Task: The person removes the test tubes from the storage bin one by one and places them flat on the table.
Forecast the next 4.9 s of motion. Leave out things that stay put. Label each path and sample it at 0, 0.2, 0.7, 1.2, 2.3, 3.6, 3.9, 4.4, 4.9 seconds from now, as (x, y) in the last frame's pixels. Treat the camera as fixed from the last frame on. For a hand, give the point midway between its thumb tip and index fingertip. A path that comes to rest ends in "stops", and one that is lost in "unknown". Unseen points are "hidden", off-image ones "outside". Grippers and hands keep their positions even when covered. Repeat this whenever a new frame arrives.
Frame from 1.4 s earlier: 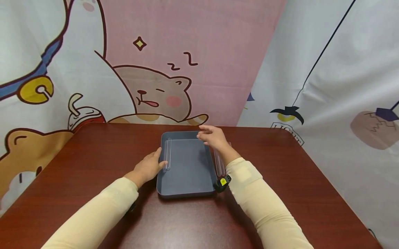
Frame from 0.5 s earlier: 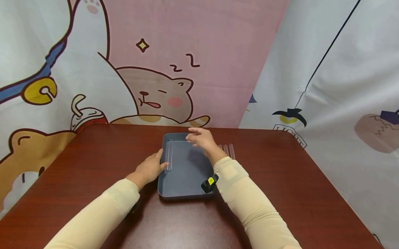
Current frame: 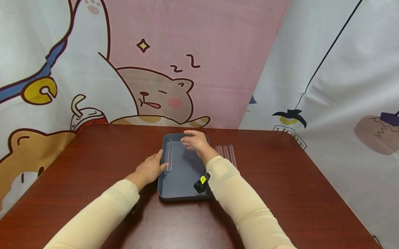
right hand: (186, 136) (185, 137) (182, 141) (178, 145) (176, 149) (174, 150) (174, 149) (175, 149) (180, 146)

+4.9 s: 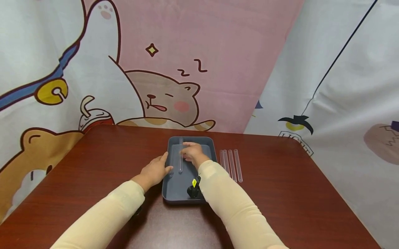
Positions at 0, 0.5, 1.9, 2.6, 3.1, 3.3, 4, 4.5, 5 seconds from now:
clear test tube: (181, 155) (185, 149) (211, 142) (227, 143) (233, 146) (236, 148) (245, 153) (245, 160) (246, 163)
right hand: (185, 149) (189, 143) (216, 135) (232, 135) (239, 138) (242, 139) (251, 146) (251, 152) (251, 155)

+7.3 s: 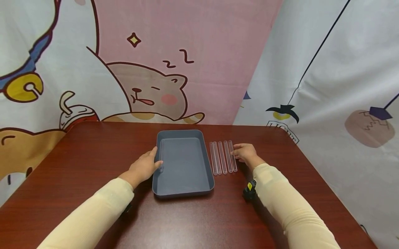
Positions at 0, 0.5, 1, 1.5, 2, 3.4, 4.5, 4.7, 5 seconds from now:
right hand: (237, 149) (238, 149) (241, 139) (236, 134) (223, 129) (180, 129) (171, 139) (170, 141) (169, 143)

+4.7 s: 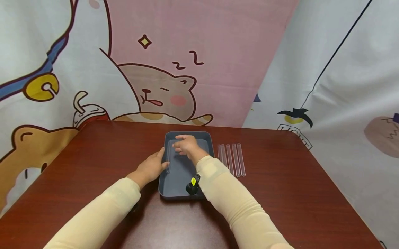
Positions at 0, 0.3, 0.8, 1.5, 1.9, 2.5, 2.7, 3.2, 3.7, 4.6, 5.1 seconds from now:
clear test tube: (168, 156) (168, 156) (168, 156) (168, 156) (168, 156) (168, 156) (167, 156) (167, 155) (168, 153) (179, 147) (184, 145)
right hand: (177, 142) (177, 144) (175, 147) (174, 148) (173, 148) (172, 148) (172, 148) (172, 147) (173, 145) (183, 138) (189, 136)

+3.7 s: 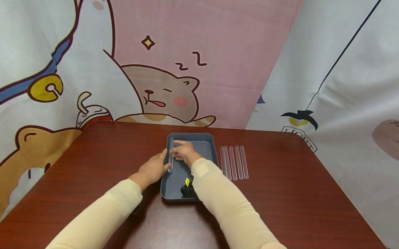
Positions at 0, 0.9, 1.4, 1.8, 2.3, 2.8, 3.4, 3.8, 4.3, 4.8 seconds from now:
clear test tube: (171, 154) (181, 148) (187, 146) (189, 145) (199, 143) (213, 139) (224, 141) (233, 142) (242, 147) (248, 152)
right hand: (176, 146) (186, 140) (191, 137) (193, 135) (203, 133) (217, 130) (230, 131) (239, 132) (250, 138) (255, 143)

